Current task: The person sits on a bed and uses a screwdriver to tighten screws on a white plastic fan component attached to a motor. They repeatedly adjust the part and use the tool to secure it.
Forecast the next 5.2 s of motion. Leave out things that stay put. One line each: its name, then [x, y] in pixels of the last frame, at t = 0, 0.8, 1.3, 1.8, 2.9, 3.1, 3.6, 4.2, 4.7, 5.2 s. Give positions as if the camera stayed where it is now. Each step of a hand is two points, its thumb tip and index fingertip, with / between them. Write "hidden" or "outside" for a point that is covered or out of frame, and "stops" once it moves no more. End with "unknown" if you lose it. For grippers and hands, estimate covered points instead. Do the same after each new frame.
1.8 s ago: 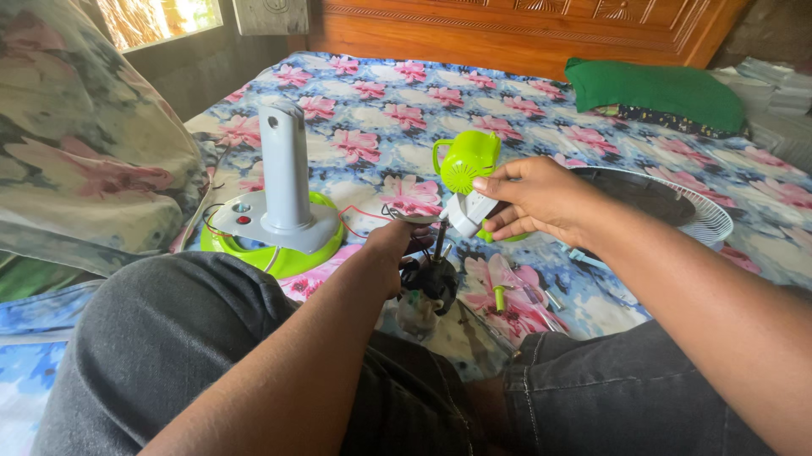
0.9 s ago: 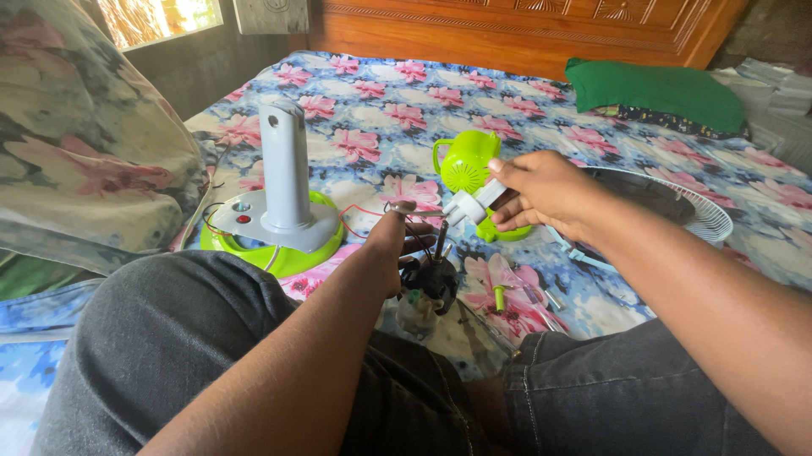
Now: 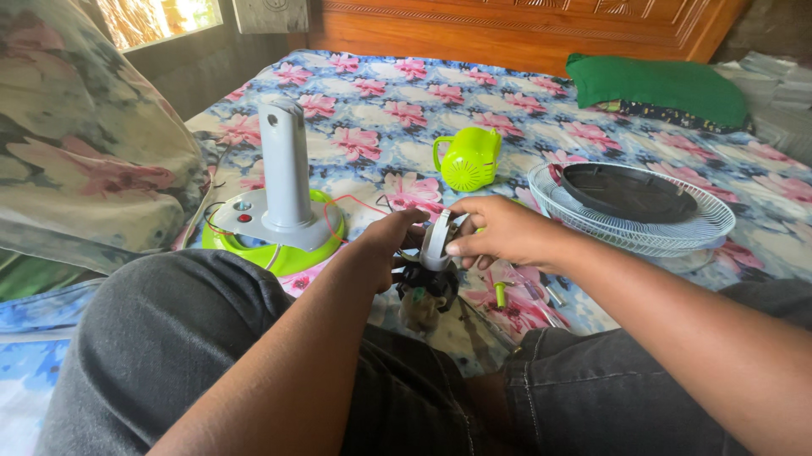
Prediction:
white plastic fan neck bracket: [438, 241] [455, 233] stops
left hand: [425, 216]/[429, 235] [440, 270]/[411, 284] [463, 298]/[429, 271] [426, 280]/[425, 280] [415, 281]/[422, 283] [414, 287]/[424, 281] stops
right hand: [454, 248]/[444, 223] [448, 245]/[448, 209] [445, 240]/[452, 212] [445, 238]/[453, 223] [441, 244]/[450, 215] [443, 247]/[440, 212] [452, 247]/[453, 208] [467, 244]/[467, 211] [470, 241]/[468, 211] [467, 254]/[470, 230]

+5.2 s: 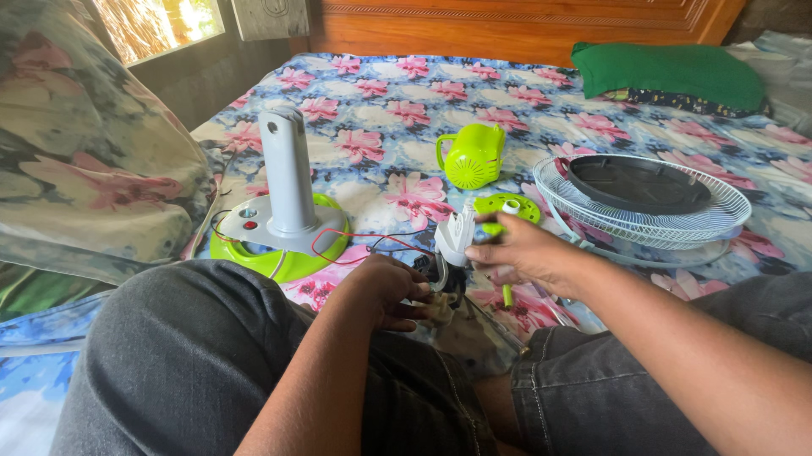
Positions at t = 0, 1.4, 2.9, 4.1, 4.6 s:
right hand: [473, 253]/[476, 228] [451, 275]/[454, 281] [472, 267]/[470, 265] [491, 233]/[487, 235] [474, 246]/[467, 208]

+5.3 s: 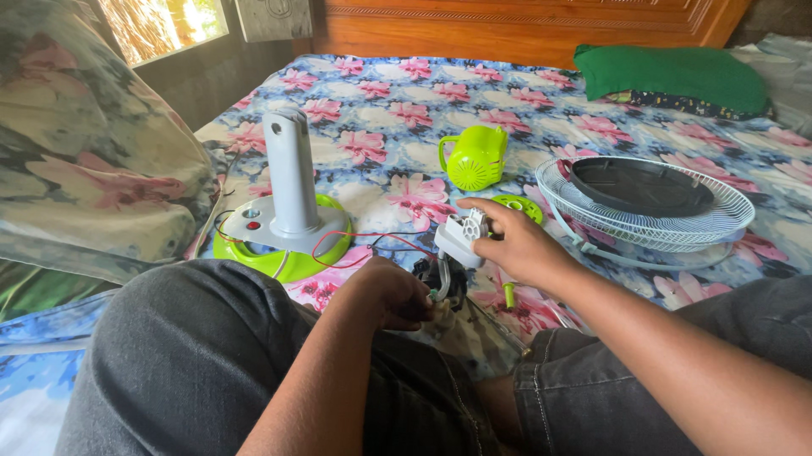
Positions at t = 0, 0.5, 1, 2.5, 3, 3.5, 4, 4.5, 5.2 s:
white plastic fan neck bracket: [462, 238] [467, 237] [466, 238] [464, 235] [467, 233] [467, 233] [484, 218] [486, 198] [422, 206]
left hand: [430, 300]/[430, 295] [427, 303]/[430, 296] [427, 307]/[429, 300] [440, 290]/[439, 284] [418, 271]/[423, 270] [404, 253]/[405, 255] [446, 257]/[446, 266] [432, 191]/[449, 224] [405, 181]/[407, 181]
right hand: [479, 247]/[460, 202] [494, 244]/[469, 209] [484, 250]/[468, 214] [465, 248]/[470, 215] [466, 248]/[470, 224] [468, 247]/[471, 223] [494, 223]/[486, 208] [526, 190]/[512, 200] [526, 236]/[518, 242]

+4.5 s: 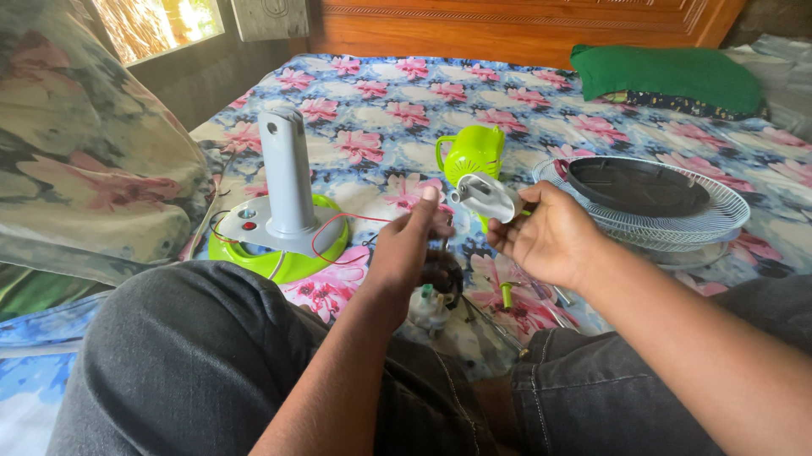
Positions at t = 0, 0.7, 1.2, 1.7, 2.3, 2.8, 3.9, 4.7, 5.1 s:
white plastic fan neck bracket: [485, 199] [420, 206] [426, 216] [422, 203] [426, 206] [419, 225] [411, 229] [423, 232] [428, 231]
screwdriver: [499, 329] [499, 329] [499, 327] [549, 187] [544, 199] [548, 221] [523, 234] [538, 235] [545, 252]
left hand: [431, 192]/[448, 225] [403, 181]/[405, 181] [414, 178]/[425, 180] [437, 196]/[431, 188] [441, 200]/[443, 189] [441, 217]/[442, 208] [428, 228]/[429, 217] [432, 238]/[434, 227] [440, 237]/[444, 222]
right hand: [524, 191]/[510, 201] [524, 236]/[517, 243] [498, 300]/[507, 312] [555, 179]/[541, 198] [542, 192]/[531, 203] [551, 217]/[530, 219] [530, 231]/[515, 234] [527, 253]/[509, 224] [539, 232]/[504, 265]

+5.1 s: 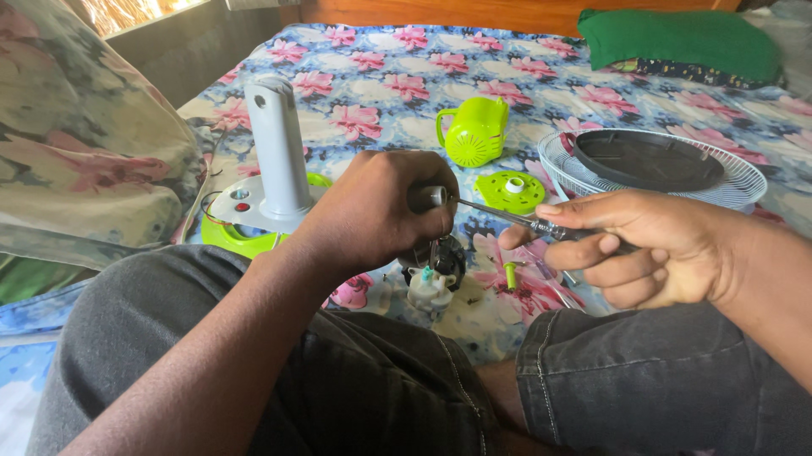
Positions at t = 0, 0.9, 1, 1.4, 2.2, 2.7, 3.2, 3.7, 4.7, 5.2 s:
white plastic fan neck bracket: [428, 209] [427, 234] [429, 237] [435, 235] [435, 234] [441, 235] [446, 226] [447, 225] [459, 219] [466, 226]
screwdriver: [558, 229] [554, 252] [554, 249] [565, 262] [565, 256] [567, 241] [581, 233] [581, 225] [595, 226] [596, 238]
left hand: [441, 216]/[446, 200] [444, 241]/[445, 230] [449, 247]/[446, 230] [450, 244]/[453, 237] [454, 241]/[460, 221] [457, 245]/[460, 226] [472, 226]/[472, 209] [467, 220]/[466, 208] [474, 230]/[476, 201] [480, 241]/[482, 212]
right hand: [548, 209]/[510, 245] [534, 241]/[503, 250] [523, 252]/[495, 237] [538, 242]/[492, 262] [546, 238]/[498, 257] [547, 244]/[517, 210] [572, 214]/[527, 218] [574, 204]/[523, 230] [579, 207]/[528, 237] [577, 217]/[533, 245]

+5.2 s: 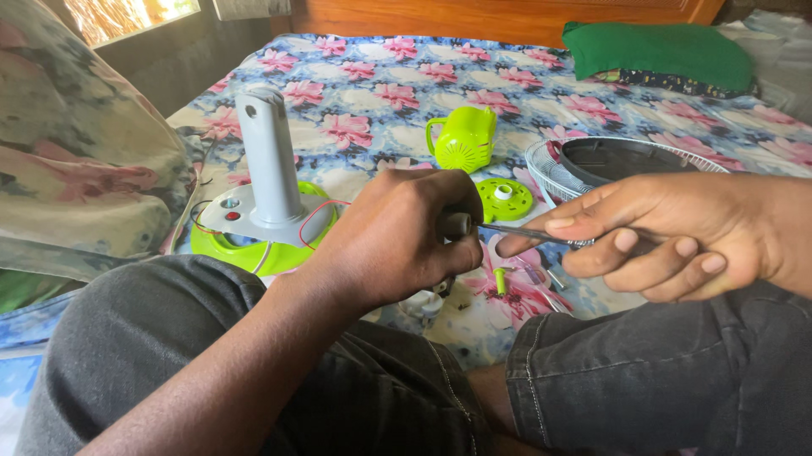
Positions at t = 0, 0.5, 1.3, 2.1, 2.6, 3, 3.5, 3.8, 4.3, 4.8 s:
white plastic fan neck bracket: [454, 231] [460, 235] [473, 250] [472, 239] [464, 238] [473, 237] [469, 243] [472, 248] [473, 248] [465, 251]
screwdriver: [581, 241] [586, 243] [608, 251] [600, 257] [602, 250] [608, 249] [590, 250] [610, 264] [620, 277] [546, 261]
left hand: [467, 245]/[469, 217] [478, 258]/[473, 228] [486, 276]/[485, 248] [490, 257]/[493, 233] [485, 254]/[487, 231] [488, 259]/[490, 230] [485, 266]/[484, 237] [487, 267]/[484, 241] [484, 270]/[485, 247] [480, 272]/[475, 248]
right hand: [562, 220]/[521, 248] [557, 236]/[530, 239] [598, 238]/[552, 250] [598, 233]/[573, 268] [587, 233]/[584, 261] [589, 230]/[563, 272] [578, 248]/[570, 246] [572, 247]/[540, 265] [569, 254]/[537, 284] [559, 266]/[526, 256]

